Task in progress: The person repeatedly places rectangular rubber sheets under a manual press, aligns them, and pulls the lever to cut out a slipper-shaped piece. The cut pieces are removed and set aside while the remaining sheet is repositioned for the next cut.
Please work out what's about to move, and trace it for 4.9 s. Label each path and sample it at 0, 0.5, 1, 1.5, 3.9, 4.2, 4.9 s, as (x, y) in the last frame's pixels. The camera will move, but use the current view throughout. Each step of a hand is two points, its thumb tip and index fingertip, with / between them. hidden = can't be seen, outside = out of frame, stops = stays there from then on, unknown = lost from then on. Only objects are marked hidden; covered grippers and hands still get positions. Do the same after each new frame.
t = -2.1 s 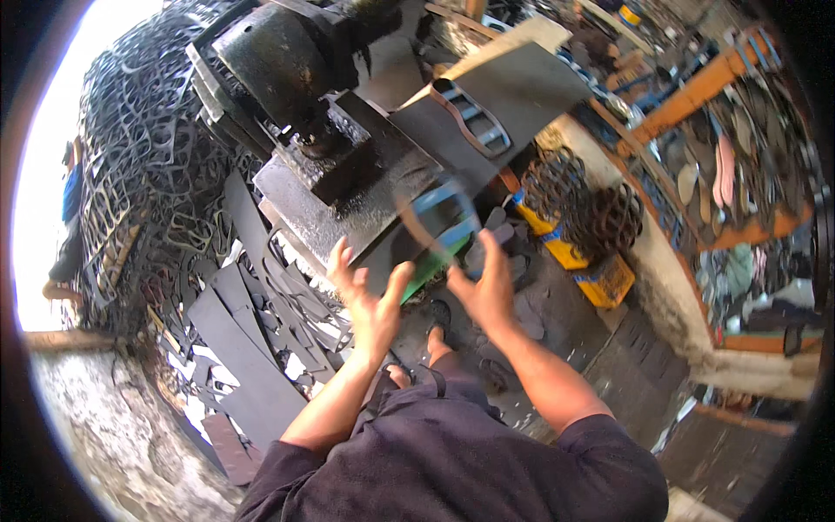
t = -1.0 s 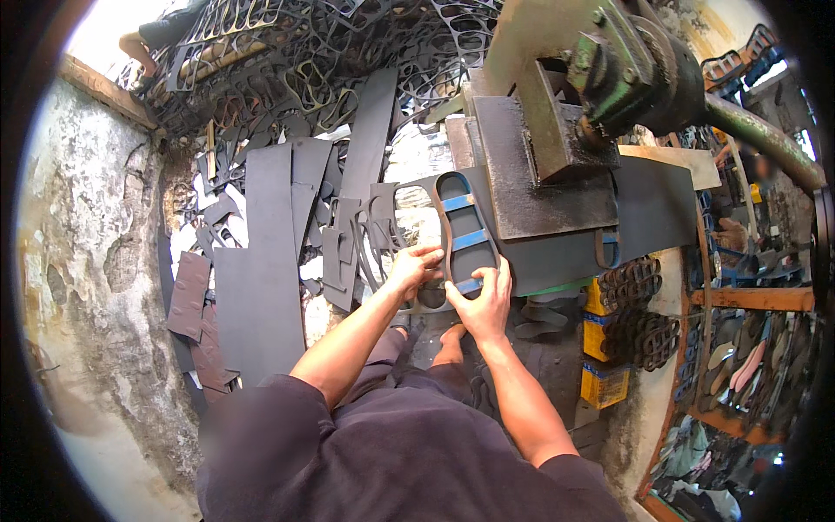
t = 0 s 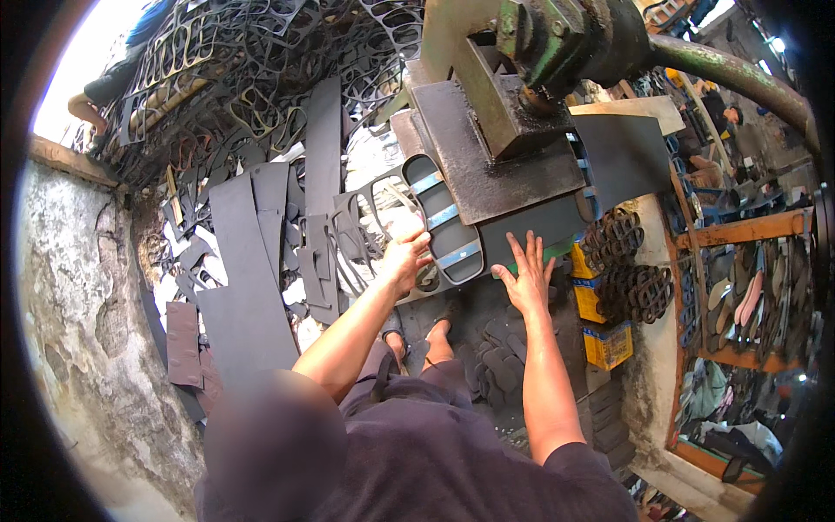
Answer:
sole-shaped cutting die with blue crossbars: (442, 218) (431, 222) (448, 221) (489, 234) hidden (405, 208) (496, 271)
long black rubber sheet: (528, 228) (522, 231) (532, 230) (548, 211) (587, 203) stops
long metal press lever: (737, 76) (737, 76) (737, 76) (737, 76) hidden (711, 62) (720, 69)
left hand: (429, 234)/(426, 229) (411, 240)/(413, 234) (433, 230)/(429, 226) (451, 214)/(439, 211) (416, 257)/(403, 251) (416, 183)/(380, 178) (495, 299)/(487, 232)
right hand: (494, 268)/(512, 237) (596, 228)/(596, 231) (604, 212)/(610, 214) (505, 255)/(520, 226) unknown

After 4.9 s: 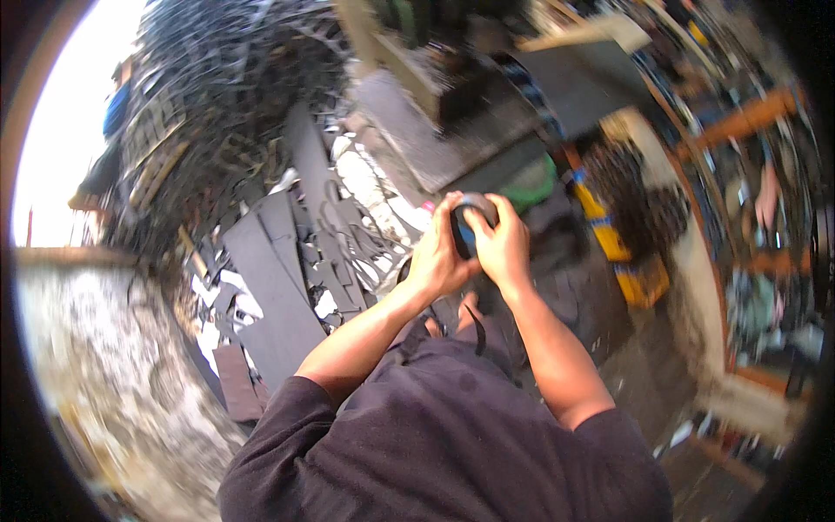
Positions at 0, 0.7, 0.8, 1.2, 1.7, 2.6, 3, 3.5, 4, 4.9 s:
sole-shaped cutting die with blue crossbars: (467, 228) (464, 260) (471, 266) (556, 145) (555, 77) (545, 66) stops
sole-shaped cutting die with blue crossbars: (527, 94) (527, 94) (527, 94) (527, 94) (527, 94) (406, 204) (413, 207) (460, 194) stops
long black rubber sheet: (548, 111) (548, 111) (548, 111) (548, 111) (518, 155) (499, 188) (495, 189) (518, 169) (533, 110) (533, 110)
black rubber slipper sole: (478, 209) (542, 338) (557, 343) hidden hidden hidden hidden hidden hidden hidden
left hand: (481, 256)/(451, 195) (466, 287)/(473, 228) (471, 290)/(480, 231) (484, 224)/(448, 191) (456, 220)/(434, 224) (393, 215)/(392, 208) (400, 216)/(392, 204) (407, 180)/(395, 173) (370, 204)/(355, 200) (435, 210)/(417, 206)
right hand: (465, 213)/(485, 198) (537, 356)/(531, 354) (528, 348)/(524, 350) (534, 197)/(582, 171) (528, 108)/(536, 112) (419, 252)/(435, 216) (454, 266)/(458, 225) (492, 213)/(502, 177) (486, 197)/(498, 164) (570, 114)/(581, 110)

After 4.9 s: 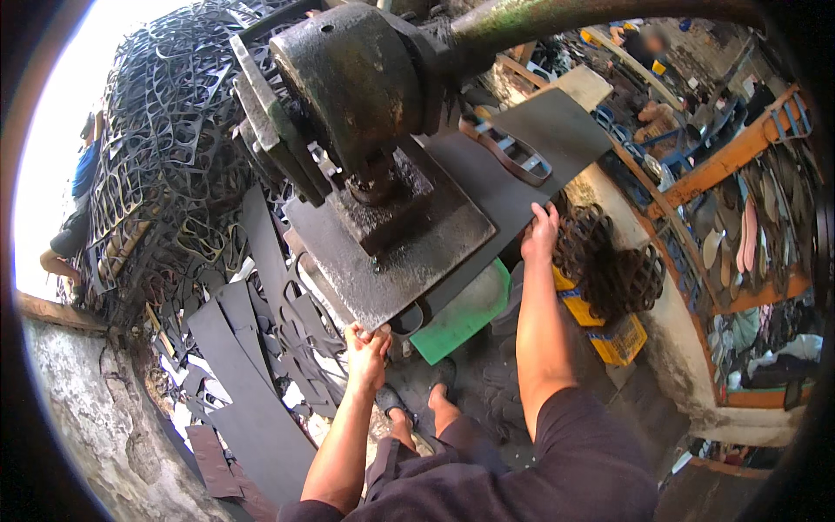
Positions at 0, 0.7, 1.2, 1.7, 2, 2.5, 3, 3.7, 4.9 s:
sole-shaped cutting die with blue crossbars: (407, 317) (407, 317) (407, 317) (377, 314) (372, 305) (381, 303) (380, 299) hidden hidden
long black rubber sheet: (489, 209) (485, 191) (488, 200) (465, 282) (468, 275) (475, 270) (476, 271) (485, 175) (495, 182)
long metal press lever: (600, 10) (600, 10) (600, 10) (600, 10) (600, 10) (600, 10) (600, 10) (600, 10) (506, 195)
left hand: (385, 331)/(366, 324) (387, 333)/(367, 319) (385, 328)/(365, 318) (393, 343)/(375, 339) (356, 303)/(339, 290) (361, 296)/(347, 284) (366, 294)/(353, 285) (308, 300)/(299, 285) (555, 309)/(569, 290)
right hand: (533, 203)/(545, 195) (521, 187)/(508, 186) (519, 203)/(508, 205) (476, 284)/(486, 270) (425, 355)/(432, 313) (438, 339)/(434, 306) (444, 333)/(442, 300) (447, 279)/(460, 257) (528, 311)/(571, 293)

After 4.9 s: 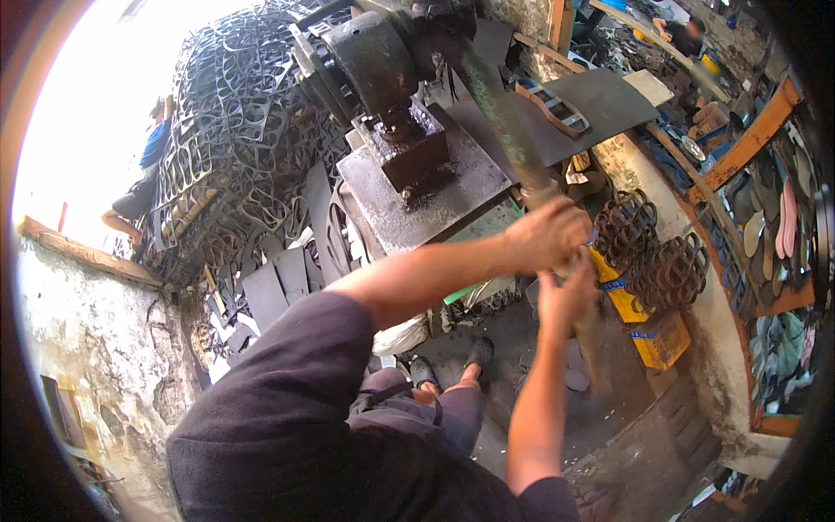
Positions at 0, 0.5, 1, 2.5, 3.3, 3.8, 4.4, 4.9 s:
sole-shaped cutting die with blue crossbars: (552, 107) (552, 107) (552, 107) (391, 267) (392, 266) (449, 262) hidden hidden
sole-shaped cutting die with blue crossbars: hidden hidden (351, 269) (535, 124) stops
long black rubber sheet: (502, 137) (496, 135) (419, 212) (423, 247) (403, 254) (453, 201) (461, 110) (461, 110)
long metal press lever: (515, 150) (528, 77) outside outside outside outside outside (565, 18)
left hand: (569, 260)/(583, 242) (397, 290)/(394, 278) (354, 256)/(326, 256) (380, 289)/(386, 285) (380, 288)/(388, 283) (368, 256)/(353, 251) (352, 108)/(341, 86) (762, 109)/(728, 109)

